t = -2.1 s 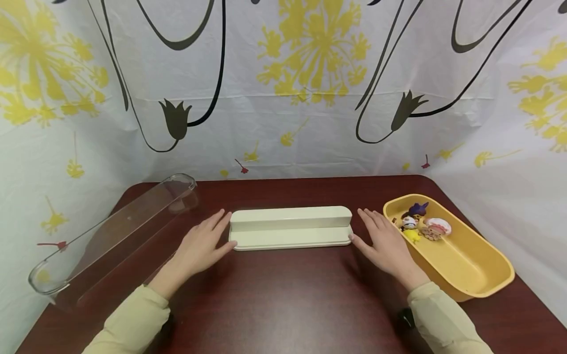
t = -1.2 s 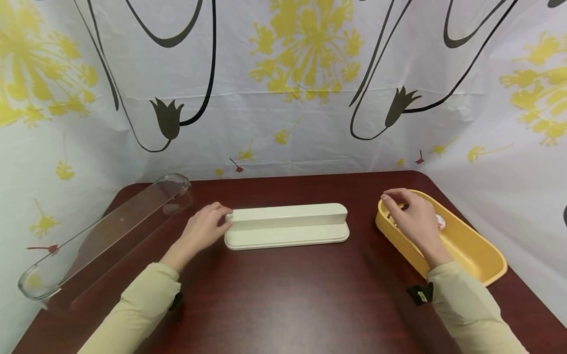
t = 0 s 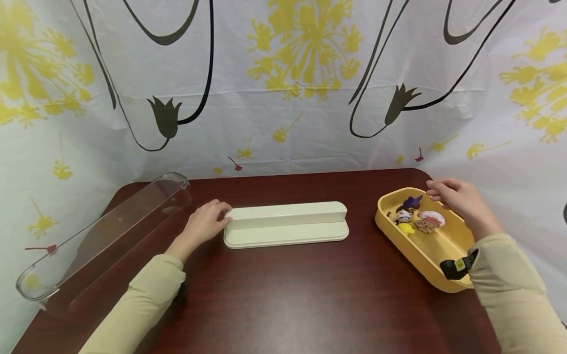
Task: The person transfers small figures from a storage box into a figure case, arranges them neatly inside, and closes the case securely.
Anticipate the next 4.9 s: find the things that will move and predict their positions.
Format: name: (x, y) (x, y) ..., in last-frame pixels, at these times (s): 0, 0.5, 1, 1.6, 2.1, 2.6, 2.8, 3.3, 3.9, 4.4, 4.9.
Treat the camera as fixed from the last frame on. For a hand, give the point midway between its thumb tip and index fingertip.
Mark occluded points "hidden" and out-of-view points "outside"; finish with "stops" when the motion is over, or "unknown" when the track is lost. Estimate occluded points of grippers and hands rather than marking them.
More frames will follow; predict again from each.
pink figure with white cap: (429, 221) (429, 221) (429, 221) (429, 221) (429, 221) (429, 222) (429, 222) (428, 222) (430, 211) (419, 201) (394, 194)
right hand: (433, 185) (438, 191) (442, 200) (436, 206) (435, 211) (434, 215) (435, 217) (435, 217) (434, 205) (422, 195) (400, 189)

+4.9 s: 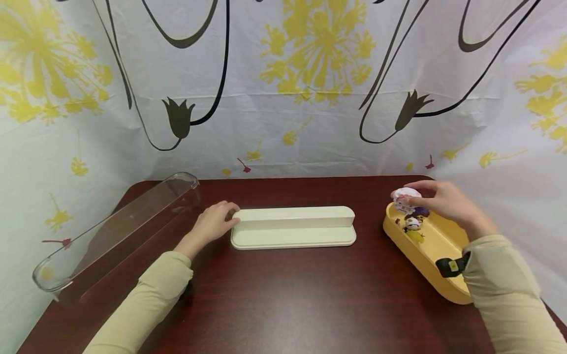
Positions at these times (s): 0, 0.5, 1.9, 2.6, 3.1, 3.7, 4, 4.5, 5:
pink figure with white cap: (405, 200) (378, 202) (294, 217) (274, 226) (263, 229) (257, 232) stops
right hand: (410, 195) (381, 197) (296, 214) (276, 222) (266, 226) (259, 228) stops

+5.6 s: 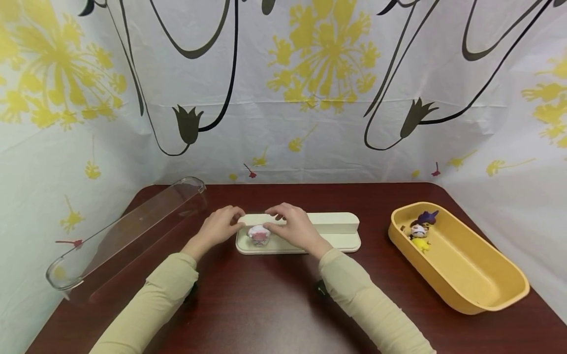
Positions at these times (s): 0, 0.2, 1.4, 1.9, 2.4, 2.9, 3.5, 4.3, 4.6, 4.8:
right hand: (270, 219) (275, 216) (330, 194) (359, 184) (391, 183) (416, 196) (424, 217) (425, 236) (424, 239) (424, 241)

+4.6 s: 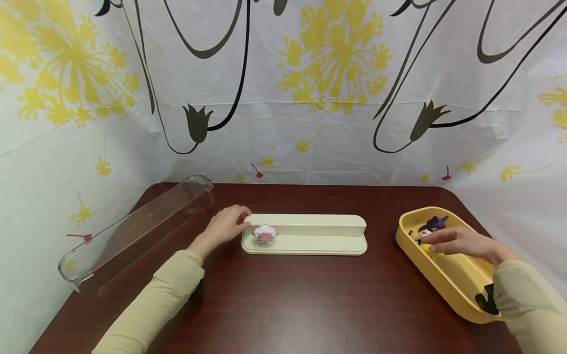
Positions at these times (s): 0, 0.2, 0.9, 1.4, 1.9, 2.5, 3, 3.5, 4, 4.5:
yellow figure: (428, 248) (428, 248) (428, 249) (429, 248) (432, 245) (437, 236) (429, 227) (410, 219) (381, 213) (355, 219)
right hand: (434, 245) (433, 246) (431, 249) (432, 247) (436, 242) (442, 230) (434, 221) (414, 215) (385, 209) (358, 213)

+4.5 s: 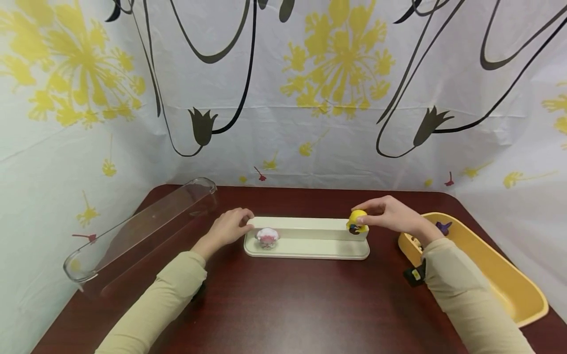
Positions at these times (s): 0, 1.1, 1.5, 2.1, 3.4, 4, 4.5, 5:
yellow figure: (358, 222) (312, 233) (302, 235) (294, 239) stops
right hand: (361, 217) (315, 229) (305, 231) (295, 236) (292, 235) (293, 233) (298, 229) (312, 222)

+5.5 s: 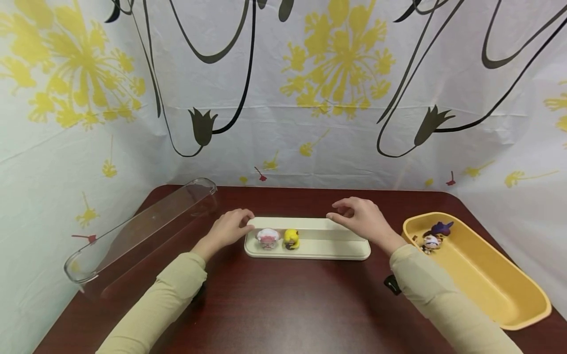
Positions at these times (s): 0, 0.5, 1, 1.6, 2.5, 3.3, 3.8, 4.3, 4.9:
right hand: (335, 213) (362, 205) (395, 195) (440, 197) (444, 229) (440, 236) (439, 238) (436, 241) (433, 243)

